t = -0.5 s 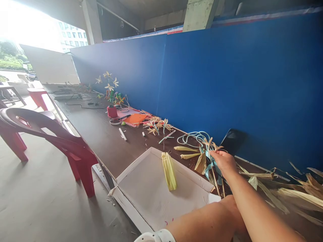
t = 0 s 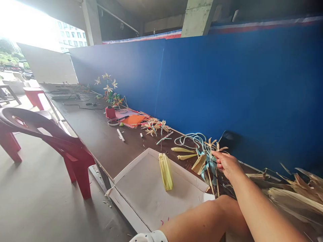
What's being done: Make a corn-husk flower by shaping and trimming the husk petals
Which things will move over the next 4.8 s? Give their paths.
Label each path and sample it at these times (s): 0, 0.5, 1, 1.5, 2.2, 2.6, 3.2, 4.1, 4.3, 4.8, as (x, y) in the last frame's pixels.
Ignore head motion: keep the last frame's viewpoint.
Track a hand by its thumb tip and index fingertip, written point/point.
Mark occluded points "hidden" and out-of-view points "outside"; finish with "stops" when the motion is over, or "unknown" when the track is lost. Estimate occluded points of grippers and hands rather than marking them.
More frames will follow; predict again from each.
corn-husk flower with narrow petals: (216, 148) (225, 150) (236, 155) (246, 149) (213, 150) (194, 149) (188, 151) stops
tied tan corn-husk piece: (200, 164) (200, 164) (210, 166) (205, 162) (223, 189) stops
right hand: (209, 151)/(214, 154) (220, 155)/(226, 159) (230, 156)/(238, 161) (240, 153)/(249, 158) (212, 152)/(212, 155) (192, 150)/(193, 149) (190, 154)/(191, 152) (197, 157)/(197, 158) (200, 158)/(198, 154) (207, 158)/(205, 152)

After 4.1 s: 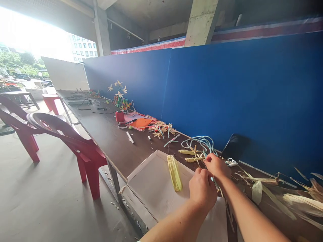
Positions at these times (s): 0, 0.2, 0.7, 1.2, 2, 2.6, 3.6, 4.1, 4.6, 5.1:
corn-husk flower with narrow petals: (196, 155) (196, 154) (197, 155) (198, 156) (196, 153) (196, 153) (200, 152) (198, 146) (193, 151) (194, 151)
left hand: (208, 179)/(212, 178) (209, 179)/(213, 178) (208, 178)/(211, 177) (207, 178)/(211, 176) (208, 178)/(211, 175) (209, 180)/(212, 176) (223, 160)/(224, 166) (207, 155)/(207, 156) (194, 163)/(194, 164) (195, 164)/(196, 162)
right hand: (205, 159)/(205, 161) (208, 160)/(206, 156) (216, 160)/(213, 155) (213, 161)/(212, 155) (211, 156)/(211, 153) (247, 143)/(249, 137) (273, 205)/(271, 202) (261, 200)/(258, 198) (252, 198)/(249, 196) (252, 198)/(248, 195)

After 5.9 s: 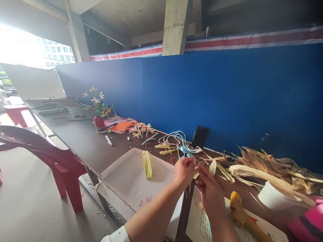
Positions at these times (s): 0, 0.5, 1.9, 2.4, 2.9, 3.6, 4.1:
left hand: (193, 162)/(195, 163) (196, 166)/(200, 166) (196, 162)/(197, 163) (201, 165)/(202, 166) (200, 164)/(199, 168) (203, 166)/(200, 165) (210, 187)/(214, 190)
right hand: (200, 172)/(199, 165) (200, 174)/(196, 168) (206, 174)/(207, 168) (208, 171)/(211, 167) (228, 176)/(235, 170) (233, 178)/(239, 174) (222, 175)/(225, 171)

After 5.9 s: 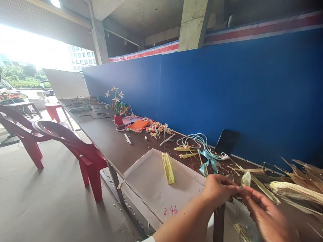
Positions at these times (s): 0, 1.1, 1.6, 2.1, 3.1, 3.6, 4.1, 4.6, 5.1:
tied tan corn-husk piece: (228, 181) (228, 181) (228, 181) (228, 181) (228, 181) (228, 181) (225, 173) (242, 173) (240, 179)
left hand: (243, 190)/(239, 189) (229, 170)/(227, 179) (244, 186)/(236, 194) (234, 185)/(238, 188) outside (270, 224)/(255, 221) (271, 230)/(257, 229) (232, 180)/(226, 172) (242, 183)/(238, 183)
right hand: (243, 188)/(243, 188) (286, 193)/(292, 191) unknown

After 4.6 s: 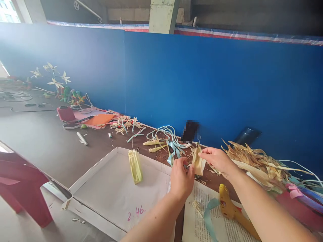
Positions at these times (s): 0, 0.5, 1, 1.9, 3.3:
tied tan corn-husk piece: (198, 161) (196, 169) (200, 174) (182, 159) (188, 164)
black scissors: hidden hidden hidden (189, 172) (200, 166)
left hand: (192, 165)/(188, 159) (198, 167)/(196, 167) (200, 168)/(188, 167) (179, 152)/(177, 159) (187, 161)/(185, 166)
right hand: (197, 153)/(201, 156) (196, 160)/(194, 159) (201, 163)/(201, 156) (194, 175)/(189, 172) (196, 165)/(192, 157)

